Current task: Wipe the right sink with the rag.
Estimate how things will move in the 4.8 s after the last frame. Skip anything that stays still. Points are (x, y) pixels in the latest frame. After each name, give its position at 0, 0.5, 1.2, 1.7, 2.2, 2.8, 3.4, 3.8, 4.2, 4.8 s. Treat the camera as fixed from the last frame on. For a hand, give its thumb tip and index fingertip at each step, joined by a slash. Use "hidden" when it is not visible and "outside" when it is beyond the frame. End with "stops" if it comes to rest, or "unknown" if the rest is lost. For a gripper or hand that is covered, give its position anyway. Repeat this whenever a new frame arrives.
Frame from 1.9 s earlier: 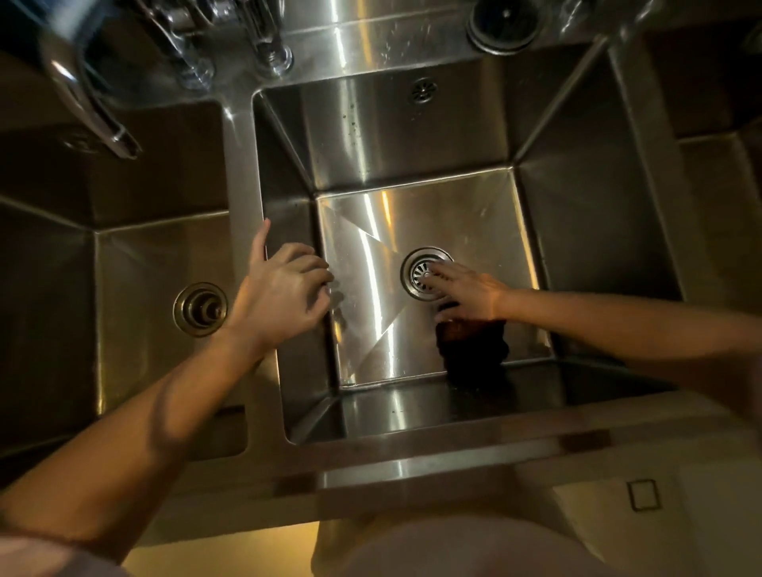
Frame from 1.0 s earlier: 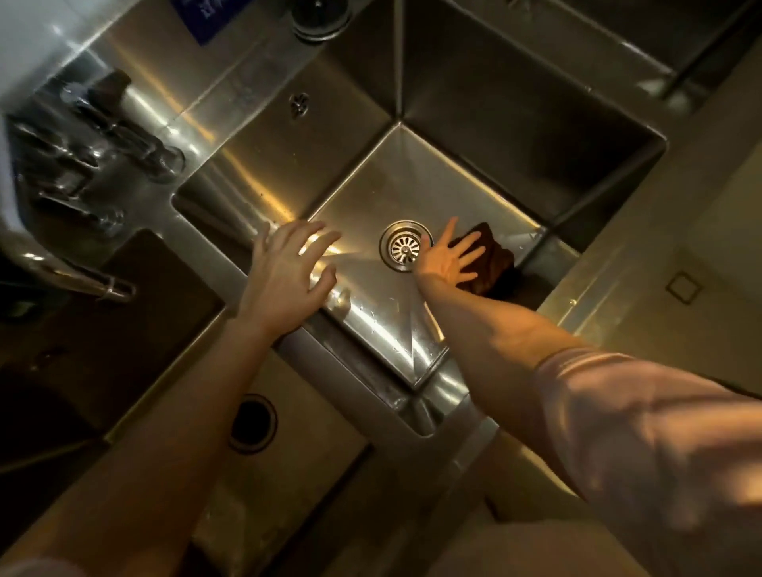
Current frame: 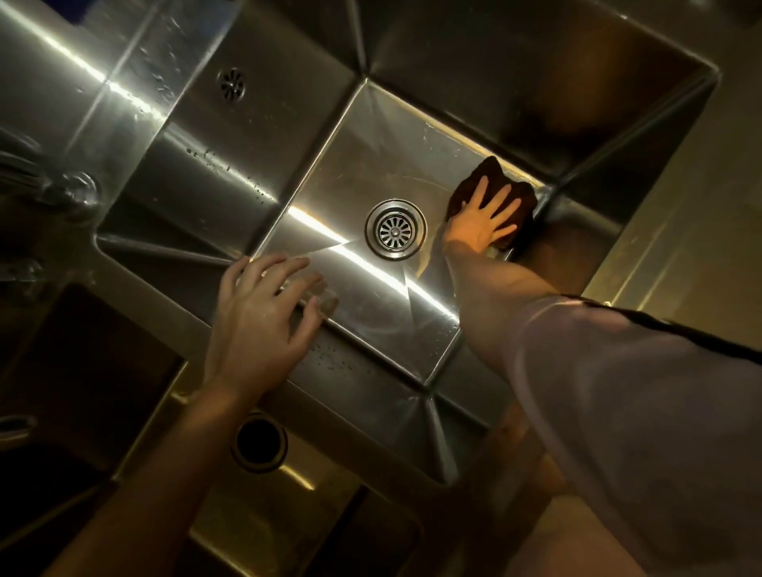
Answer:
dark brown rag: (492, 202) (483, 217) (505, 183) (501, 184) (481, 203) (457, 196) (425, 182) (412, 137) (393, 143) (372, 143)
right hand: (467, 208)/(487, 181) (455, 219)/(477, 199) (484, 185)/(506, 166) (478, 189)/(502, 165) (457, 208)/(475, 187) (432, 205)/(446, 182) (400, 199)/(406, 175) (388, 153)/(392, 127) (381, 166)/(374, 139) (380, 164)/(361, 143)

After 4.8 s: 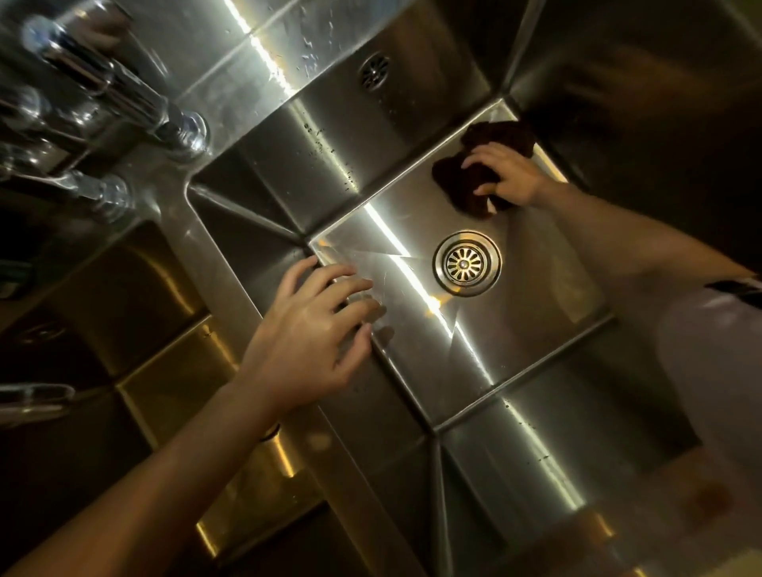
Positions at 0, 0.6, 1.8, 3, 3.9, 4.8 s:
dark brown rag: (480, 168) (450, 197) (385, 237) (471, 313) (464, 336) (371, 228)
right hand: (479, 192)/(468, 163) (449, 228)/(435, 203) (366, 270)/(361, 245) (440, 314)/(466, 298) (444, 322)/(472, 316) (355, 235)/(366, 220)

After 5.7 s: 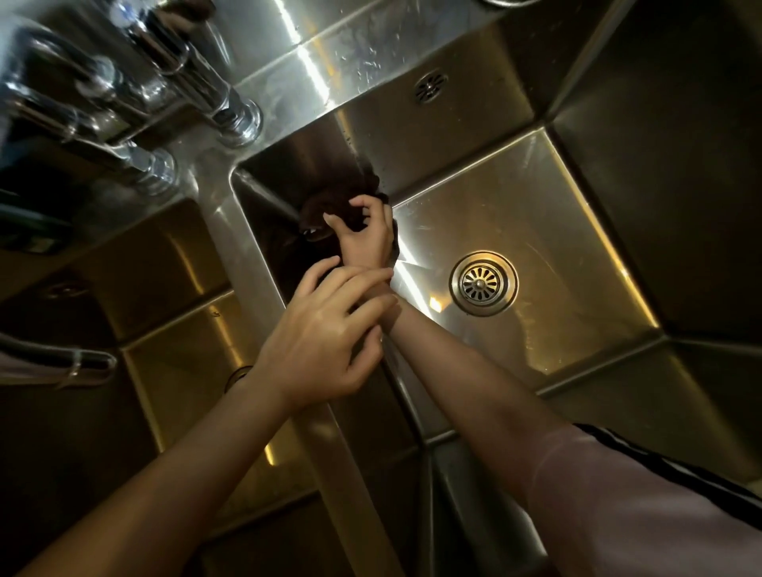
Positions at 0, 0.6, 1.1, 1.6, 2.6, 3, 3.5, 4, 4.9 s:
dark brown rag: (343, 218) (306, 151) (350, 171) (381, 186) (414, 190) (396, 148) (419, 157) (437, 174) (464, 157)
left hand: (377, 324)/(385, 303) (392, 326)/(393, 253) (387, 326)/(393, 264) (384, 323)/(391, 269) (385, 330)/(387, 304) (383, 329)/(383, 308) (385, 329)/(386, 309) (382, 327)/(390, 295) (389, 336)/(395, 300)
right hand: (325, 217)/(348, 206) (293, 172)/(327, 161) unknown

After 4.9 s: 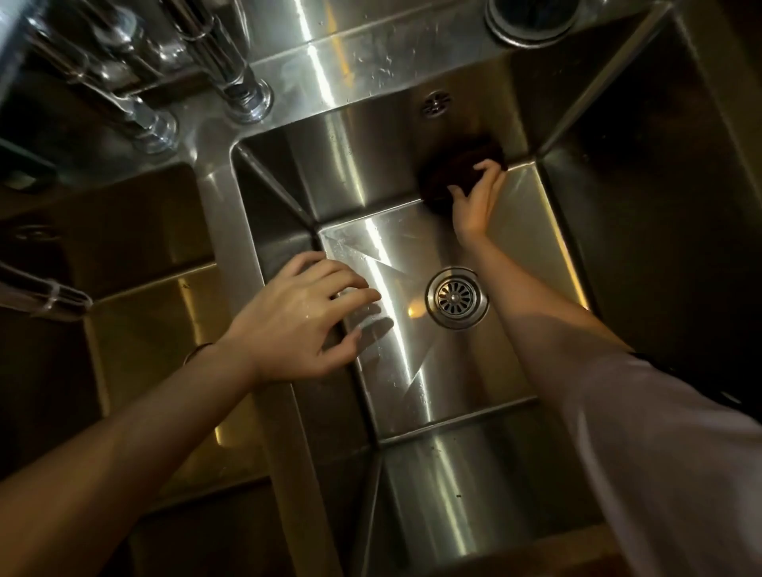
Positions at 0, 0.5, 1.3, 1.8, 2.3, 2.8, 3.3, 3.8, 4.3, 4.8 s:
dark brown rag: (458, 175) (483, 148) (483, 175) (530, 109) (505, 169) (571, 102) (558, 115) (516, 162) (379, 158) (349, 222)
left hand: (361, 327)/(372, 295) (362, 323)/(365, 298) (356, 325)/(361, 303) (358, 326)/(360, 304) (356, 327)/(360, 304) (356, 326)/(357, 305) (356, 326)/(355, 309) (358, 321)/(357, 319) (359, 317)/(355, 318) (353, 312)/(350, 310)
right hand: (452, 195)/(473, 176) (480, 155)/(503, 136) (482, 184)/(499, 168) (534, 110)/(564, 86) (502, 178)/(522, 162) (568, 107)/(602, 80) (551, 128)/(582, 108) (503, 173)/(522, 157) (369, 182)/(382, 157) (346, 251)/(330, 233)

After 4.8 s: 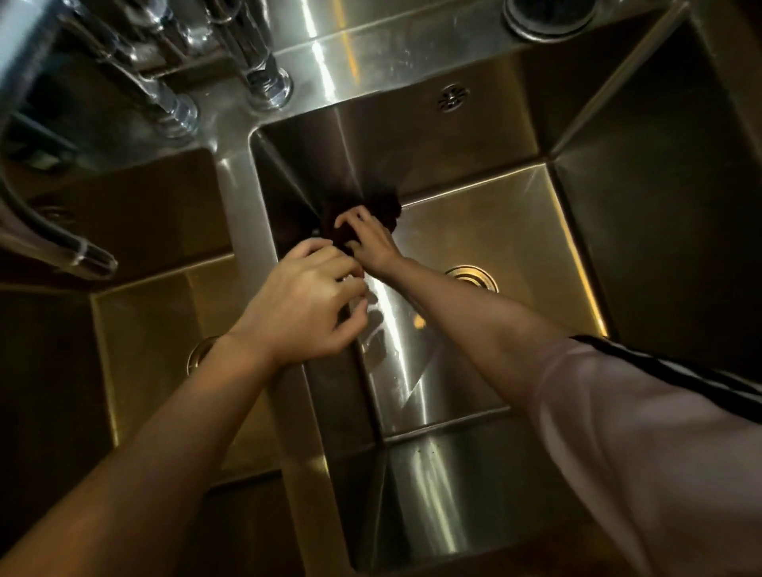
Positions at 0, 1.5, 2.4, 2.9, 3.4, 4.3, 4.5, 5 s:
dark brown rag: (361, 218) (337, 241) (332, 272) (340, 272) (321, 282) (342, 353) (345, 356) (353, 361)
left hand: (367, 298)/(363, 298) (355, 317)/(350, 323) (347, 412)/(331, 380) (346, 445)/(338, 410) (339, 473)/(333, 438) (354, 508)/(343, 466) (353, 528)/(335, 482) (334, 540)/(315, 493)
right hand: (357, 246)/(341, 227) (349, 253)/(332, 232) (346, 278)/(324, 251) (354, 282)/(332, 258) (341, 289)/(315, 255) (359, 361)/(334, 334) (367, 362)/(344, 339) (381, 363)/(354, 345)

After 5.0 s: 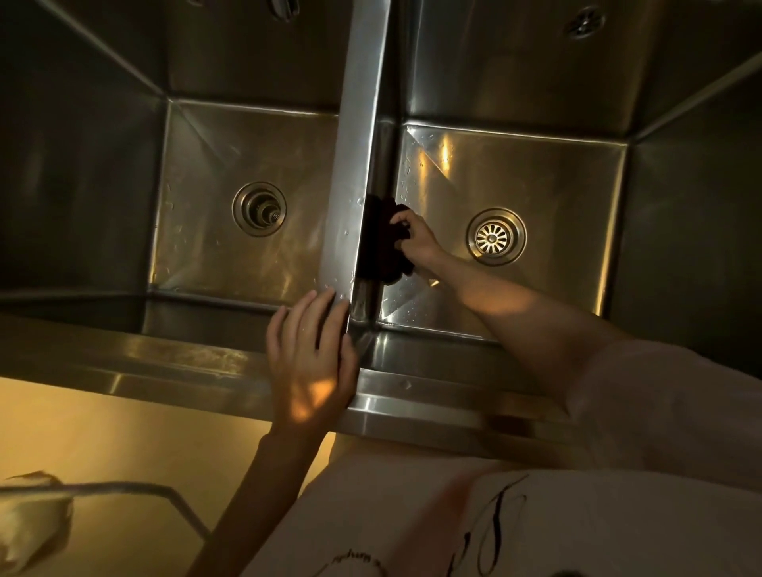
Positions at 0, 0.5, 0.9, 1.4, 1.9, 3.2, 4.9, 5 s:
dark brown rag: (385, 240) (380, 261) (385, 230) (381, 266) (380, 275) (372, 307) (402, 329) (406, 333)
left hand: (341, 330)/(337, 296) (336, 336)/(333, 304) (339, 337)/(334, 302) (342, 339)/(338, 308) (340, 339)/(342, 312) (366, 354)/(334, 311) (367, 357)/(343, 319) (367, 358)/(344, 320)
right hand: (406, 252)/(391, 227) (393, 281)/(386, 246) (409, 239)/(393, 213) (396, 276)/(386, 250) (395, 287)/(384, 260) (392, 317)/(383, 297) (424, 326)/(393, 330) (426, 331)/(394, 335)

